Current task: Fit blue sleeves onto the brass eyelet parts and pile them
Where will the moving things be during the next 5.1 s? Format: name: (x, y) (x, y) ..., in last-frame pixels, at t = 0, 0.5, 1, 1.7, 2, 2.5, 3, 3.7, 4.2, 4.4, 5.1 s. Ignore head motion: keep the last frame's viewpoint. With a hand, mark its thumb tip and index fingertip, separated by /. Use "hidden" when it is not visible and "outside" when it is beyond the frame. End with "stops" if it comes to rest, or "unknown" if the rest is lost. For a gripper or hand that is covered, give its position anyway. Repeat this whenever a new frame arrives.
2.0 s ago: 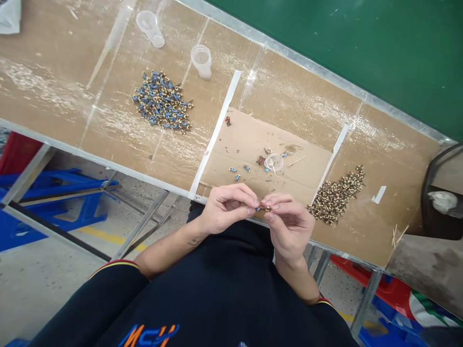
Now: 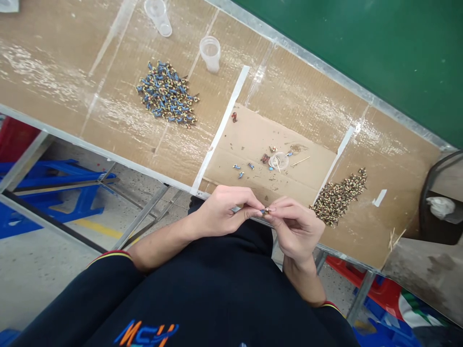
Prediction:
blue sleeve: (263, 211) (266, 208) (265, 210) (265, 214) (264, 215) (264, 211) (266, 215) (263, 212) (262, 210) (262, 210) (273, 216)
brass eyelet part: (267, 211) (271, 208) (270, 210) (268, 213) (268, 214) (270, 211) (272, 214) (271, 213) (273, 213) (271, 212) (288, 216)
left hand: (264, 212)/(263, 216) (270, 212)/(270, 209) (267, 213)/(271, 213) (268, 218)/(264, 217) (267, 220)/(264, 218) (265, 215)/(267, 213) (267, 220)/(266, 217) (265, 218)/(267, 216) (264, 213)/(267, 216) (264, 213)/(266, 216) (276, 222)/(279, 221)
right hand: (263, 212)/(264, 216) (269, 210)/(270, 210) (269, 212)/(269, 211) (265, 216)/(267, 215) (265, 215)/(265, 215) (267, 212)/(268, 212) (269, 216)/(270, 217) (268, 216)/(271, 215) (271, 215)/(271, 215) (270, 215)/(269, 214) (285, 218)/(283, 222)

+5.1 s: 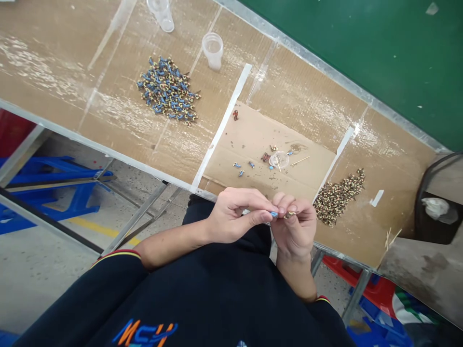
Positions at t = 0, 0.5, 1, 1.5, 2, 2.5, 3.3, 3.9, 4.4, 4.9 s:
blue sleeve: (274, 214) (278, 217) (269, 209) (267, 209) (267, 211) (267, 213) (267, 214) (200, 142) hidden hidden
brass eyelet part: (289, 214) (293, 216) (281, 214) (274, 213) (274, 212) (273, 212) (271, 213) (204, 140) hidden hidden
left hand: (278, 219)/(279, 219) (281, 222)/(284, 222) (268, 211)/(277, 214) (266, 210)/(274, 212) (270, 213)/(275, 213) (269, 217)/(276, 216) (270, 217)/(276, 217) (202, 146)/(200, 147) (163, 129)/(165, 135) (235, 166)/(238, 167)
right hand: (286, 216)/(284, 219) (287, 217)/(285, 221) (280, 217)/(282, 217) (270, 214)/(274, 214) (270, 214)/(275, 215) (269, 214)/(270, 216) (269, 214)/(269, 217) (280, 199)/(295, 186) (298, 194)/(299, 190) (284, 179)/(286, 170)

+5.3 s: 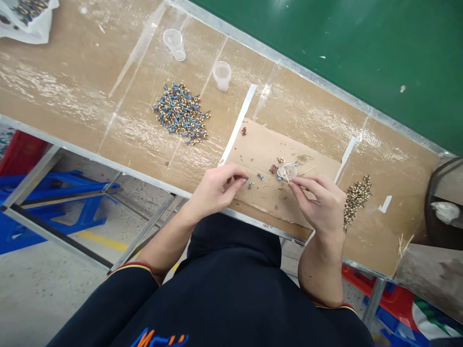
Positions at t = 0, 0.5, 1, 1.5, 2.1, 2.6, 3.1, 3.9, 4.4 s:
blue sleeve: (246, 179) (251, 187) (263, 197) (275, 209) (276, 211) (275, 212) (275, 213) (270, 211) (264, 209)
wooden toothpick: (287, 176) (288, 174) (292, 188) (300, 213) (295, 213) (292, 214) (290, 216) (291, 189) (292, 176)
left hand: (243, 179)/(247, 182) (255, 188)/(255, 183) (263, 197)/(270, 199) (274, 209)/(276, 210) (275, 212)/(277, 212) (274, 211)/(276, 215) (274, 212)/(275, 217) (269, 213)/(268, 217) (264, 213)/(260, 215)
right hand: (291, 182)/(288, 182) (289, 176)/(286, 177) (328, 185)/(324, 187) (316, 211)/(312, 216) (306, 210)/(306, 219) (303, 209)/(301, 221) (300, 209)/(300, 222) (320, 184)/(316, 186) (355, 185)/(355, 175)

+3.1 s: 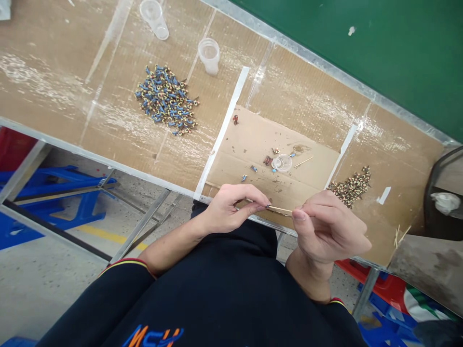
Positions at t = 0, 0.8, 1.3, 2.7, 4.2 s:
blue sleeve: (267, 206) (261, 204) (254, 202) (268, 207) (271, 214)
wooden toothpick: (280, 209) (282, 179) (283, 167) stops
left hand: (266, 205)/(267, 210) (260, 206)/(259, 211) (255, 206)/(250, 209) (273, 216)/(266, 215) (274, 218)/(271, 219)
right hand: (292, 202)/(291, 216) (316, 175)/(311, 177) (353, 176)/(354, 165) (287, 214)/(288, 212) (284, 220)/(282, 221)

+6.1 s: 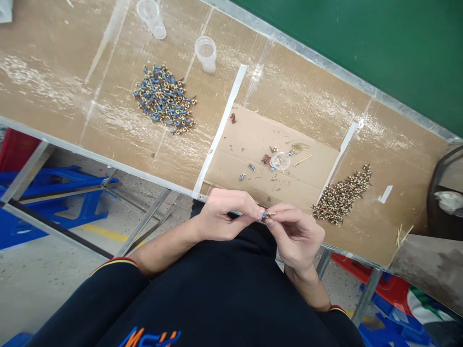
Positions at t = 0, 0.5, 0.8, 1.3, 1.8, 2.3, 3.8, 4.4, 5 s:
blue sleeve: (263, 216) (263, 207) (267, 206) (263, 211) (261, 209) (178, 118) hidden hidden hidden
blue sleeve: (242, 176) (242, 176) (242, 176) (242, 176) (242, 176) (242, 176) hidden (237, 179) (260, 207)
wooden toothpick: (280, 165) (280, 165) (280, 165) (280, 165) (280, 165) (280, 165) (279, 163) (283, 162) (289, 214)
brass eyelet part: (268, 215) (267, 210) (271, 206) (267, 211) (265, 208) (183, 121) hidden hidden hidden
left hand: (264, 217)/(260, 225) (264, 209)/(260, 207) (267, 214)/(267, 208) (264, 212)/(266, 215) (262, 210)/(264, 212) (178, 118)/(175, 112) (233, 171)/(244, 176) (239, 184)/(235, 179) (261, 208)/(256, 206)
right hand: (263, 218)/(265, 221) (267, 210)/(269, 202) (271, 204)/(266, 203) (264, 210)/(260, 212) (262, 210)/(259, 205) (284, 208)/(285, 195) (282, 165)/(278, 164) (284, 160)/(280, 161) (312, 221)/(303, 218)

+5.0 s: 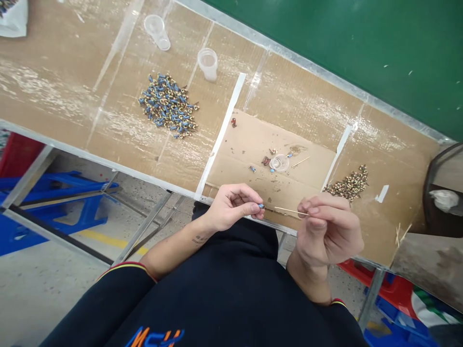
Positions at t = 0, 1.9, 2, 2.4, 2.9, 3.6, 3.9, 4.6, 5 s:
blue sleeve: (261, 206) (246, 202) (245, 202) (254, 203) (260, 209) (263, 207) (259, 206) (262, 208) (263, 209)
wooden toothpick: (289, 211) (278, 167) stops
brass eyelet part: hidden hidden hidden hidden hidden (314, 202) (290, 210) (271, 208) (274, 211)
left hand: (263, 207)/(257, 206) (245, 203)/(241, 204) (245, 201)/(241, 203) (254, 203)/(250, 205) (262, 213)/(257, 211) (265, 210)/(259, 209) (263, 210)/(257, 208) (264, 211)/(263, 210) (263, 212)/(265, 216)
right hand: (310, 217)/(302, 214) (299, 174)/(301, 164) unknown

